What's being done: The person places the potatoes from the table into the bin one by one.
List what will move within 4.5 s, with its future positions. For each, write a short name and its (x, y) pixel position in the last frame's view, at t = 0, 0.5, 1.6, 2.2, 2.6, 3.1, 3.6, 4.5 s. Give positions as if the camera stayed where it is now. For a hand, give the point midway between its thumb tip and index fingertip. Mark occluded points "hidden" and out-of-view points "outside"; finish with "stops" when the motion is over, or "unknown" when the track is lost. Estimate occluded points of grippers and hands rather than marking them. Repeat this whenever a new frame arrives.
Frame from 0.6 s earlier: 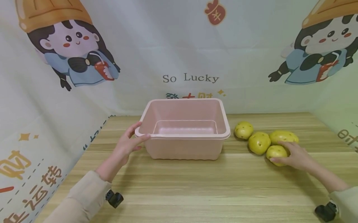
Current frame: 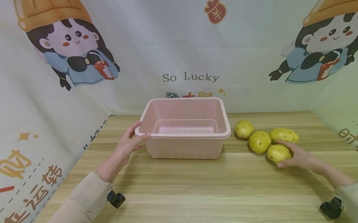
yellow potato: (279, 154) (280, 156) (278, 155) (281, 152) (283, 149) (286, 143) (283, 137) (280, 125)
right hand: (266, 149) (269, 149) (265, 151) (268, 148) (271, 143) (273, 138) (270, 133) (267, 123)

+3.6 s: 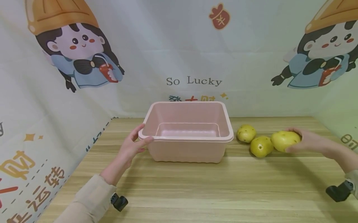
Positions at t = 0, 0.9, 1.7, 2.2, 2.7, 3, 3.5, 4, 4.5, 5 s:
yellow potato: (286, 141) (283, 130) (278, 124) (276, 120) (272, 114) (269, 112) (261, 106) (254, 104) (243, 102) (236, 99)
right hand: (272, 138) (270, 127) (265, 122) (263, 118) (259, 113) (257, 111) (249, 106) (243, 105) (233, 103) (227, 100)

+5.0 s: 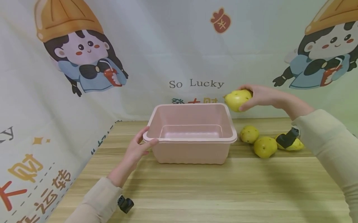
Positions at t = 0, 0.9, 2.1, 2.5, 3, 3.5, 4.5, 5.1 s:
yellow potato: (238, 100) (225, 97) (206, 96) (203, 96) (199, 98) (197, 100) (195, 104) (194, 117)
right hand: (229, 101) (216, 99) (200, 97) (196, 98) (194, 100) (191, 102) (188, 104) (188, 103)

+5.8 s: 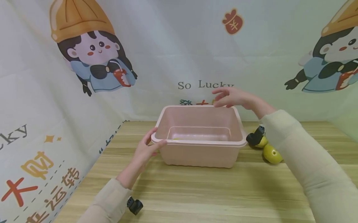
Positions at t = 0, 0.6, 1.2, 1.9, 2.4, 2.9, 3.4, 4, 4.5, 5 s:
yellow potato with dark spots: (272, 154) (272, 154) (272, 154) (272, 154) (272, 154) (272, 154) (283, 153) (280, 154) (282, 154) (285, 149)
right hand: (207, 100) (227, 106) (245, 113) (259, 125) (260, 134) (260, 141) (259, 144) (260, 150) (261, 150) (263, 145)

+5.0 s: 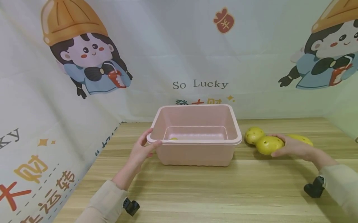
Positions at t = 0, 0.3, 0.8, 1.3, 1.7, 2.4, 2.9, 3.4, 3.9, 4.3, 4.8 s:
yellow potato with dark spots: (270, 146) (270, 140) (267, 132) (266, 123) (265, 116) (256, 108) (251, 102) (241, 99) (232, 98) (226, 96) (221, 97)
right hand: (259, 142) (259, 137) (256, 130) (255, 122) (254, 116) (245, 109) (241, 104) (231, 101) (223, 101) (218, 99) (213, 98)

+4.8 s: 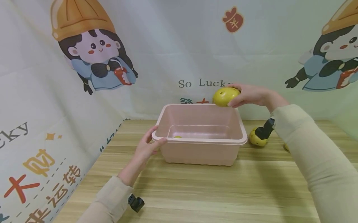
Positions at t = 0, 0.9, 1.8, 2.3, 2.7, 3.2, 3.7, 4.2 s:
yellow potato with dark spots: (227, 97) (216, 101) (209, 106) (203, 120) (199, 134) stops
right hand: (219, 98) (209, 102) (201, 106) (202, 106) (207, 100) (236, 101) (260, 111) (272, 119)

